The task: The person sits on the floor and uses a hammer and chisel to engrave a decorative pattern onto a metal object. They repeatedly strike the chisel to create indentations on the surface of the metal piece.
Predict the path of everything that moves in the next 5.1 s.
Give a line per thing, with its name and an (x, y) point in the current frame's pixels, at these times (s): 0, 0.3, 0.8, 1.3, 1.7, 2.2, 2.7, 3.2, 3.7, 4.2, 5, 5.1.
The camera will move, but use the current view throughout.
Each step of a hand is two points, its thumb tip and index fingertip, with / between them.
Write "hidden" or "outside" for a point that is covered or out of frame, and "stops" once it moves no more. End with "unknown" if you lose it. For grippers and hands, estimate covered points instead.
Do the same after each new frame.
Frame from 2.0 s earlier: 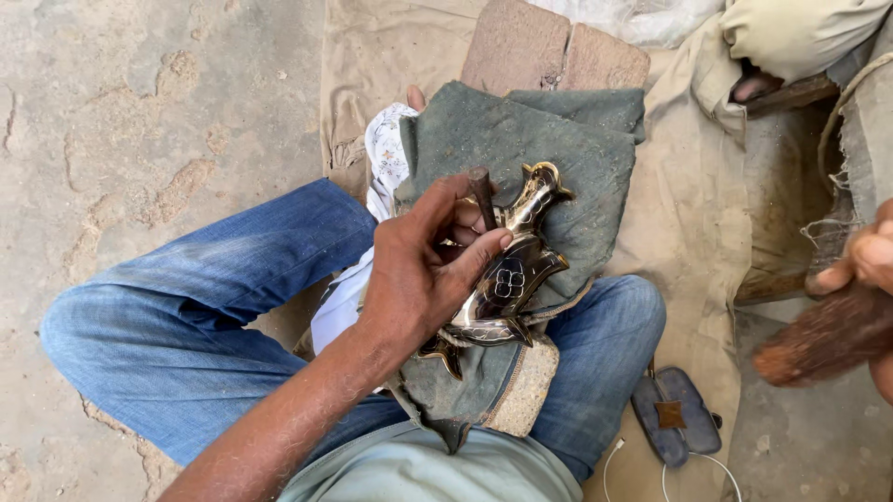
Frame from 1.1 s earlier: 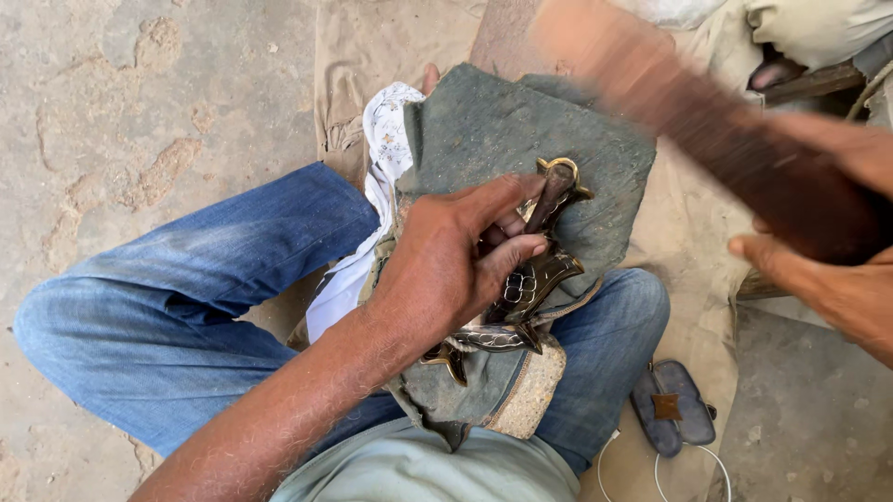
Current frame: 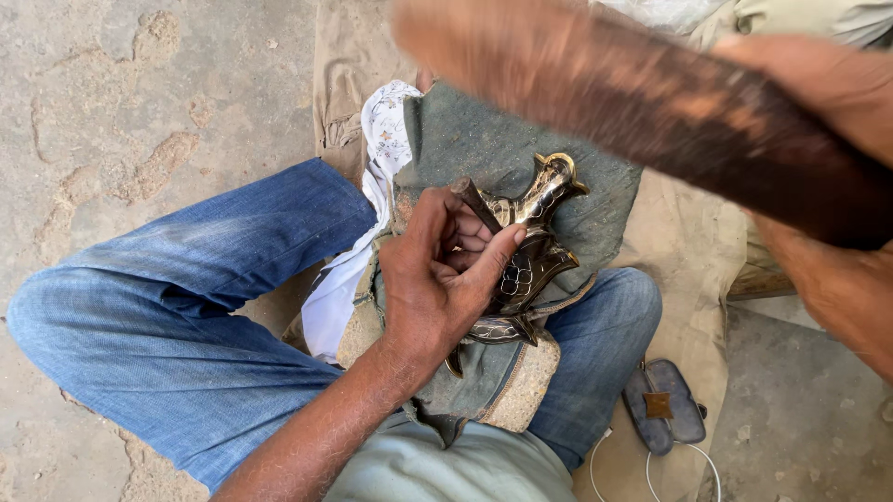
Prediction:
dark metal chisel: (483, 212) (503, 202) (567, 210) (609, 251) (610, 302) (600, 339) (546, 207) (544, 212) (510, 213) (507, 210) (568, 215) (582, 217)
wooden mallet stick: (656, 112) (655, 114) (834, 165) (808, 285) (782, 398) (737, 449) (786, 397) (719, 211) (677, 139) (692, 138) (712, 203) (761, 187)
left hand: (516, 233)/(476, 219) (526, 240)/(499, 204) (560, 250)/(565, 190) (584, 278)/(618, 232) (584, 306)/(645, 285) (592, 310)/(633, 329) (541, 251)/(537, 203) (547, 247)/(539, 196) (530, 241)/(506, 212) (532, 237)/(500, 214) (566, 255)/(566, 191) (575, 259)/(586, 196)
right hand: (820, 184)/(772, 180) (740, 190)/(745, 154) (751, 291)/(767, 252) (730, 353)/(769, 331) (675, 374)/(702, 374) (666, 376)/(696, 388) (738, 375)/(831, 334) (754, 264)/(771, 218) (764, 272)/(757, 209) (782, 222)/(772, 177) (776, 286)/(757, 218) (764, 306)/(764, 242)

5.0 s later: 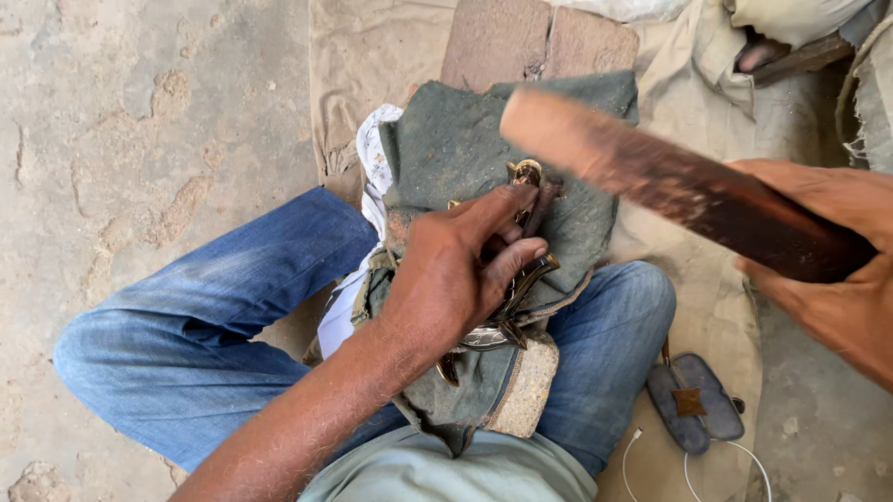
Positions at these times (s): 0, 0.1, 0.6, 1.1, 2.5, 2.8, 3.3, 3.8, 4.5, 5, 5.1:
dark metal chisel: (539, 213) (550, 214) (596, 265) (600, 304) (516, 387) (487, 309) (548, 222) (557, 216) hidden hidden hidden
wooden mallet stick: (691, 188) (740, 168) (696, 320) (674, 360) (639, 364) (656, 370) (746, 303) (846, 246) (726, 332) (691, 345) (687, 348)
white patterned cloth: (373, 212) (373, 212) (373, 212) (373, 212) (373, 212) (373, 212) (373, 212) (373, 212) (421, 226) (397, 165) (404, 155)
left hand: (541, 252)/(533, 190) (548, 255)/(552, 194) (583, 287)/(621, 243) (576, 284)/(620, 289) (512, 403)/(528, 376) (508, 346)/(510, 324) (545, 266)/(559, 209) (548, 239)/(566, 173) (466, 160)/(439, 101) (435, 27)/(441, 6) (419, 24)/(419, 26)
right hand: (765, 265)/(736, 198) (759, 286)/(751, 222) (684, 364)/(725, 339) (650, 380)/(676, 378) (602, 369)/(612, 357) (615, 380)/(626, 367) (644, 375)/(670, 337) (747, 296)/(787, 260) (663, 320)/(691, 292) (668, 363)/(693, 339) (669, 369)/(693, 346)

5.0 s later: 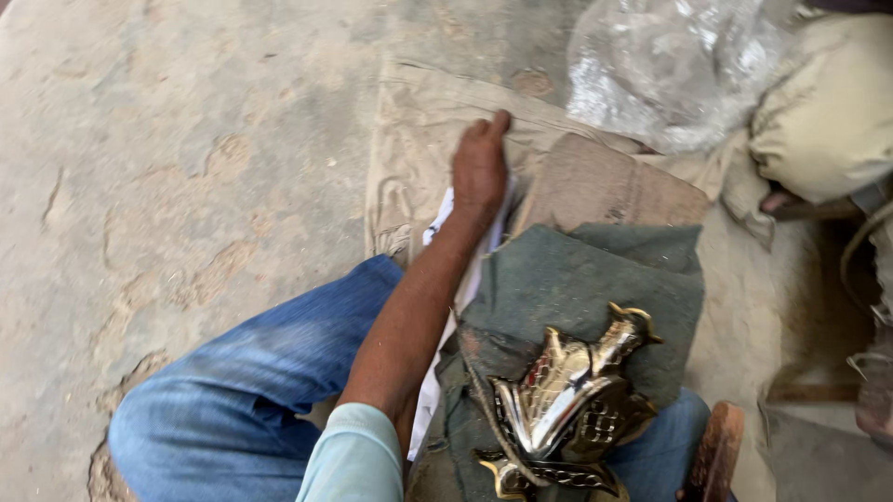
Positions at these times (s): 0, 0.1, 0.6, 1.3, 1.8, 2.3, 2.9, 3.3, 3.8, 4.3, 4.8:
dark metal chisel: hidden hidden hidden (451, 149) (648, 367) (653, 361) (678, 392) (682, 383) (660, 372) (644, 369) (664, 359)
wooden mallet stick: (716, 457) (711, 459) (715, 458) (708, 455) (687, 472) (683, 476) outside outside (769, 343) (785, 357) (814, 351)
white patterned cloth: (470, 275) (469, 259) (468, 282) (525, 279) stops
left hand: (500, 140)/(508, 123) (480, 131)/(479, 132) (477, 229)/(452, 207) (476, 156)/(453, 130) (659, 401)/(679, 359) (670, 400)/(674, 336) (673, 425)/(697, 379) (673, 413)/(699, 357) (658, 410)/(661, 351) (652, 404)/(644, 353) (666, 401)/(662, 342)
right hand: (693, 475)/(716, 450) (694, 481)/(716, 458) (661, 479)/(679, 456) outside/(683, 481) outside/(667, 478) outside/(662, 484) outside/(777, 492) (837, 480)/(873, 455) (857, 420)/(834, 341) (883, 430)/(860, 366) (837, 456)/(860, 394)

